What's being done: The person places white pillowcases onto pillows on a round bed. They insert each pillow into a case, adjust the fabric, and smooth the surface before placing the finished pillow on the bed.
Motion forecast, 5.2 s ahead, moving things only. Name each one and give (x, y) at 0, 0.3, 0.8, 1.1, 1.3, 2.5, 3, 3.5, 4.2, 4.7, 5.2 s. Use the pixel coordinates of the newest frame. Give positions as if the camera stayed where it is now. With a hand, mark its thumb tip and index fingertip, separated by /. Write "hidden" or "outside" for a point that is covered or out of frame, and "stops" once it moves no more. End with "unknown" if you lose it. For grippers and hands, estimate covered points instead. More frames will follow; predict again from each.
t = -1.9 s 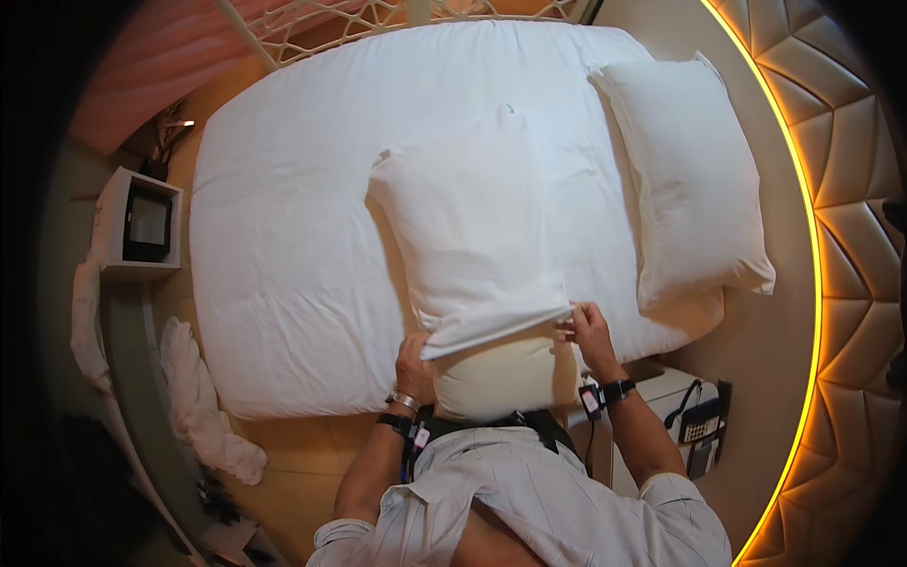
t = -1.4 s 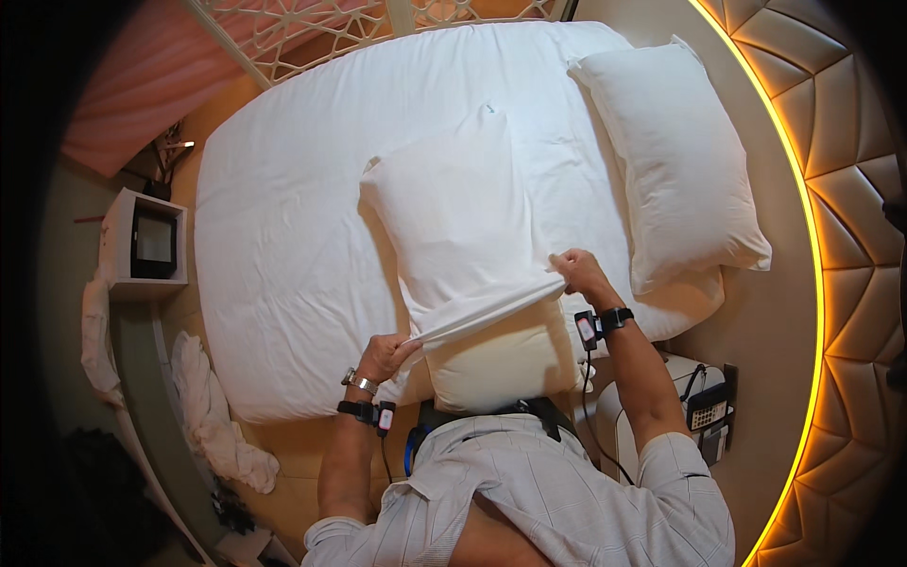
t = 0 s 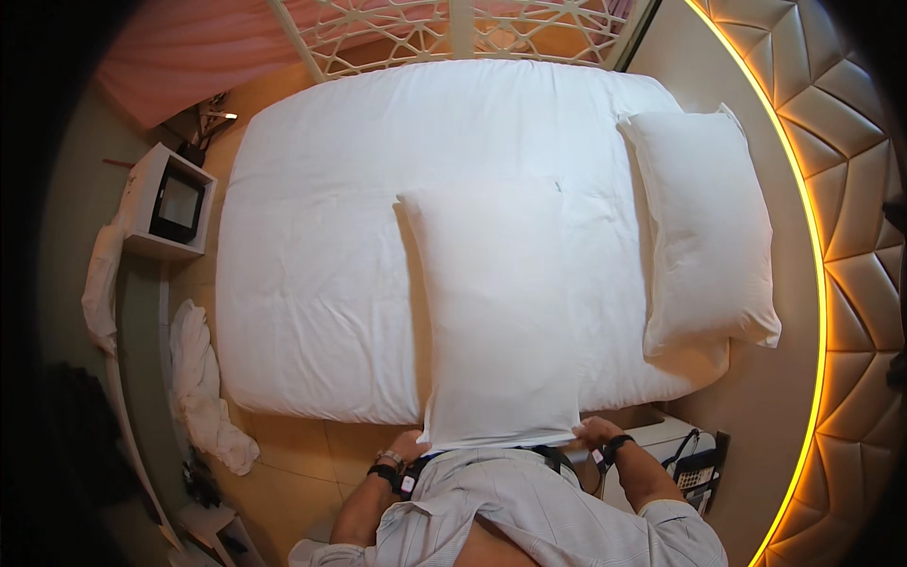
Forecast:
white pillowcase: (496, 312) (501, 316) (497, 314) (462, 317) (407, 295) (325, 260) (332, 281) (350, 285) (359, 306) (344, 292) (349, 292)
cream pillow insert: (499, 354) (504, 355) (499, 357) (458, 360) (420, 434) (317, 406) (317, 406) (317, 406) (317, 406) (290, 399) (313, 391)
left hand: (433, 446)/(427, 442) (441, 453)/(434, 453) (453, 415)/(431, 391) (406, 387)/(401, 380) (361, 386)/(379, 383) (308, 315)/(305, 302) (291, 372)/(296, 359) (283, 357)/(281, 351) (292, 393)/(293, 386) (333, 283)/(334, 249) (359, 299)/(362, 266)
right hand: (574, 435)/(581, 442) (569, 448)/(578, 452) (557, 405)/(555, 385) (480, 414)/(472, 387) (384, 399)/(387, 384) (330, 337)/(335, 335) (389, 364)/(390, 356) (409, 400)/(414, 395) (403, 426)/(409, 419) (409, 275)/(415, 291) (419, 210)/(423, 222)

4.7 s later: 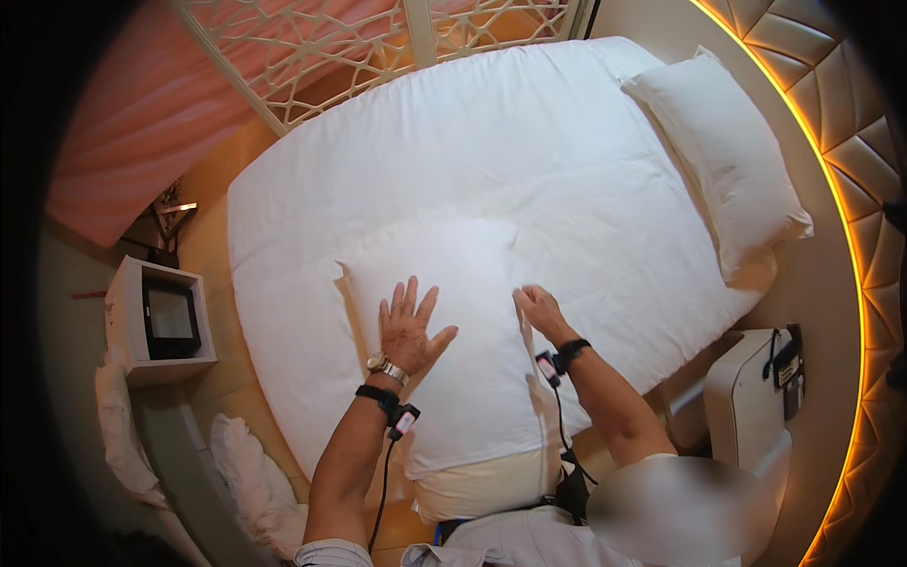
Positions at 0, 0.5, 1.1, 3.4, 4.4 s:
cream pillow insert: (482, 486) (490, 463) (485, 470) (491, 484) (492, 489)
left hand: (446, 334)/(429, 295) (463, 341)/(448, 305) (465, 337)/(449, 301) (410, 472)/(405, 461) (424, 473)/(429, 466)
right hand: (513, 292)/(521, 306) (485, 223)/(488, 235) (499, 214)/(505, 221) (565, 438)/(564, 434) (539, 457)/(535, 457)

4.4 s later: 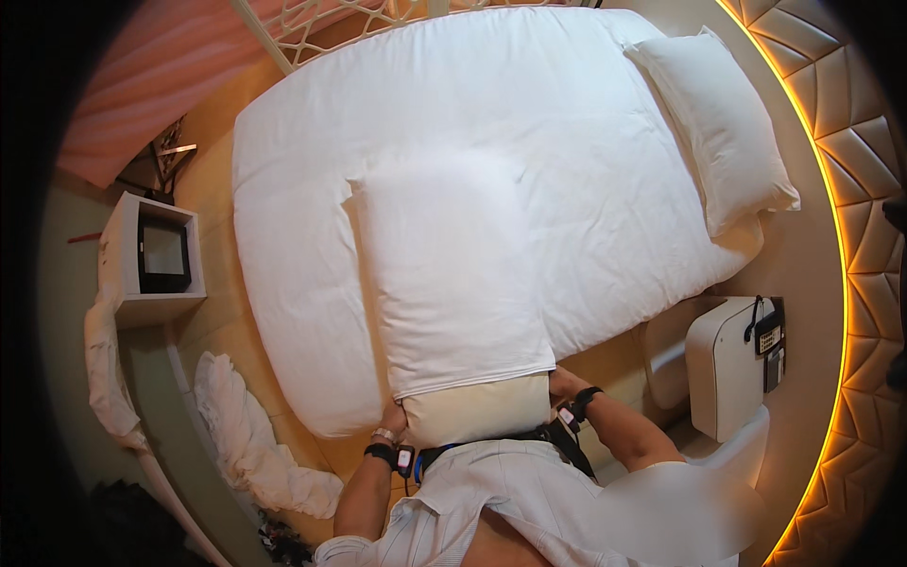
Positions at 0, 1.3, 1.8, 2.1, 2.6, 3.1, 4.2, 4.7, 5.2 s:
white pillowcase: (451, 272) (596, 201) (576, 201) (589, 211) (570, 218) (577, 212) (384, 225) (369, 241) (374, 233)
cream pillow insert: (476, 410) (639, 291) (627, 303) (612, 261) (593, 279) (598, 260) (424, 337) (422, 339) (397, 341)
left hand: (409, 392)/(413, 388) (578, 316)/(567, 317) (575, 302)/(572, 307) (576, 338)/(576, 354) (550, 367)/(553, 378) (588, 333)/(566, 307) (432, 382)/(441, 375) (460, 383)/(458, 373) (448, 381)/(442, 370)
right hand: (525, 377)/(521, 380) (675, 268)/(661, 273) (668, 243)/(661, 254) (674, 253)/(671, 261) (657, 297)/(662, 302) (656, 259)/(659, 256) (542, 347)/(534, 334) (436, 402)/(410, 388) (407, 375)/(395, 373)

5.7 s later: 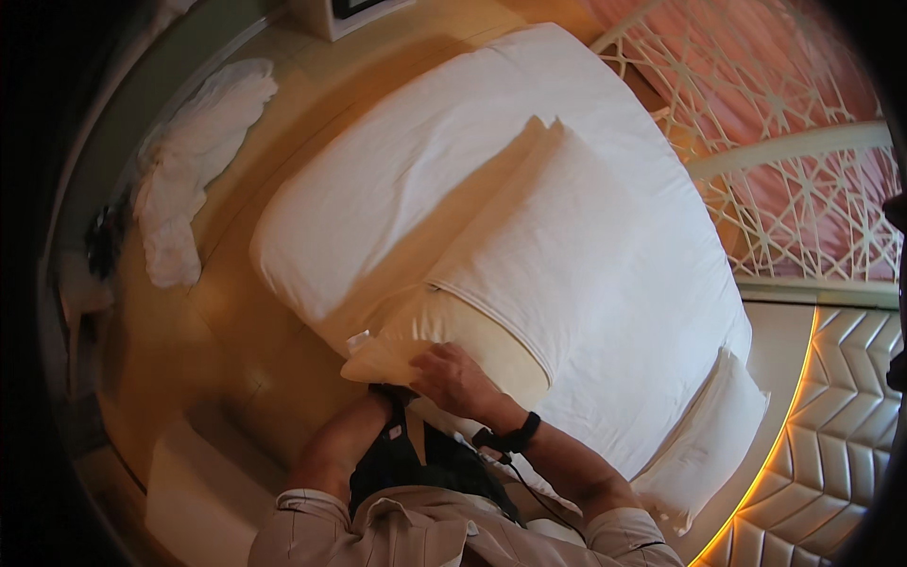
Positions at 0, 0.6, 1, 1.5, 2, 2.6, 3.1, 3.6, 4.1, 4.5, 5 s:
cream pillow insert: (461, 340) (425, 364) (452, 356) (479, 352) (481, 353) (470, 352) (463, 369) (419, 327) (465, 342) (463, 387) (485, 347)
left hand: (434, 360)/(439, 352) (435, 403)/(438, 380) (430, 393)/(435, 377) (441, 395)/(446, 387) (477, 340)/(480, 333) (440, 374)/(446, 366) (430, 350)/(424, 353) (440, 376)/(432, 376) (419, 363)/(418, 362) (391, 378)/(396, 375) (401, 416)/(418, 396)
right hand: (422, 385)/(419, 365) (478, 347)/(477, 344) (433, 439)/(432, 433) (463, 413)/(462, 405) (454, 425)/(454, 413) (414, 379)/(405, 347) (466, 332)/(460, 319) (411, 324)/(405, 311) (439, 353)/(434, 341) (481, 441)/(502, 430) (490, 386)/(483, 374)

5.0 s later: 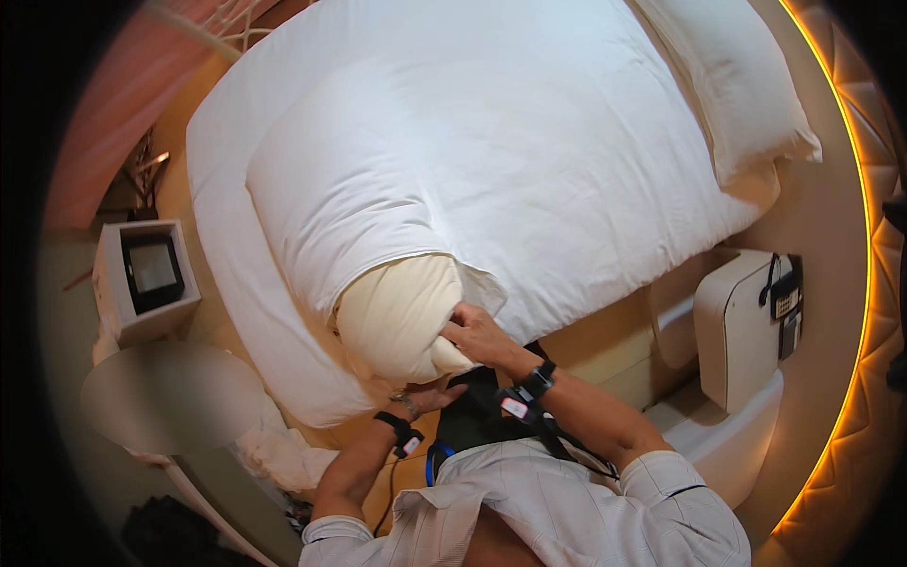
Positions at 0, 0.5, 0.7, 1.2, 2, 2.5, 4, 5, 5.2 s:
white pillowcase: (347, 198) (356, 192) (359, 185) (362, 185) (393, 201) (406, 196) (361, 208) (355, 235) (361, 226)
cream pillow insert: (400, 315) (422, 305) (418, 306) (465, 288) (436, 290) (449, 272) (409, 313) (400, 311) (400, 311)
left hand: (464, 389)/(458, 362) (488, 369)/(486, 357) (486, 374)/(484, 365) (464, 349)/(474, 319) (454, 315)/(461, 301) (468, 319)/(476, 305) (492, 310)/(499, 300) (396, 404)/(388, 400) (386, 364)/(377, 366)
right hand: (437, 327)/(433, 321) (475, 322)/(475, 320) (459, 325)/(463, 320) (457, 321)/(449, 315) (457, 321)/(452, 315) (456, 311)/(453, 308) (497, 308)/(503, 322) (511, 294)/(520, 307) (521, 295)/(529, 303)

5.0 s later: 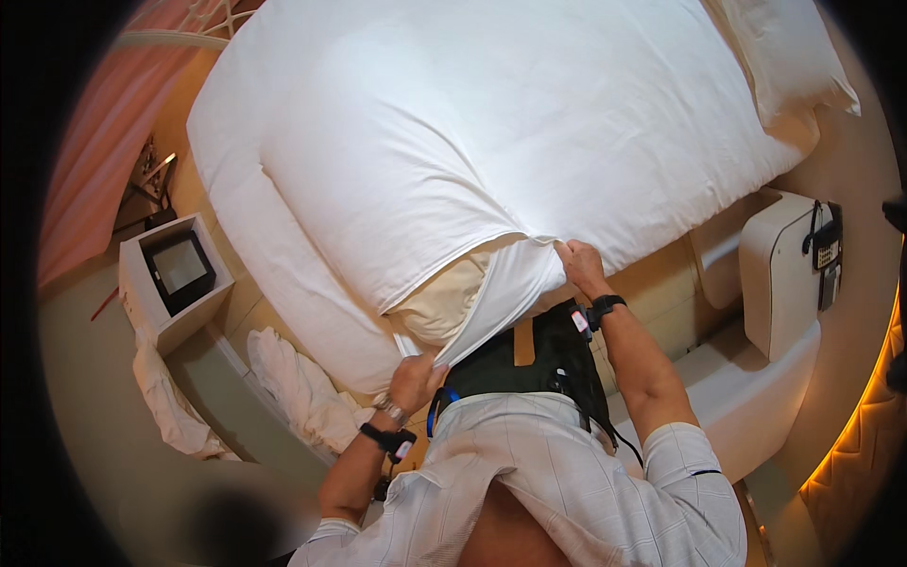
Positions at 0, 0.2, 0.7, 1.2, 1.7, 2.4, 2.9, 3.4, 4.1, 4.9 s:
white pillowcase: (383, 198) (387, 190) (391, 192) (380, 180) (396, 176) (371, 185) (367, 195) (383, 190) (385, 179) (390, 184)
cream pillow insert: (442, 298) (442, 298) (414, 283) (378, 267) (396, 250) (390, 285) (383, 285) (383, 285) (383, 285) hidden
left hand: (443, 368)/(434, 364) (430, 333)/(420, 335) (409, 296)/(409, 297) (422, 249)/(421, 254) (453, 252)/(447, 236) (449, 346)/(431, 345) (420, 338)/(433, 341) (419, 337)/(427, 343) (410, 280)/(406, 281) (417, 292)/(414, 290)
right hand: (554, 242)/(564, 255) (565, 244)/(573, 251) (468, 260)/(471, 250) (463, 260)/(416, 213) (461, 210)/(443, 183) (464, 238)/(432, 208) (406, 267)/(416, 262) (455, 249)/(461, 236) (474, 207)/(479, 202) (487, 231)/(492, 224)

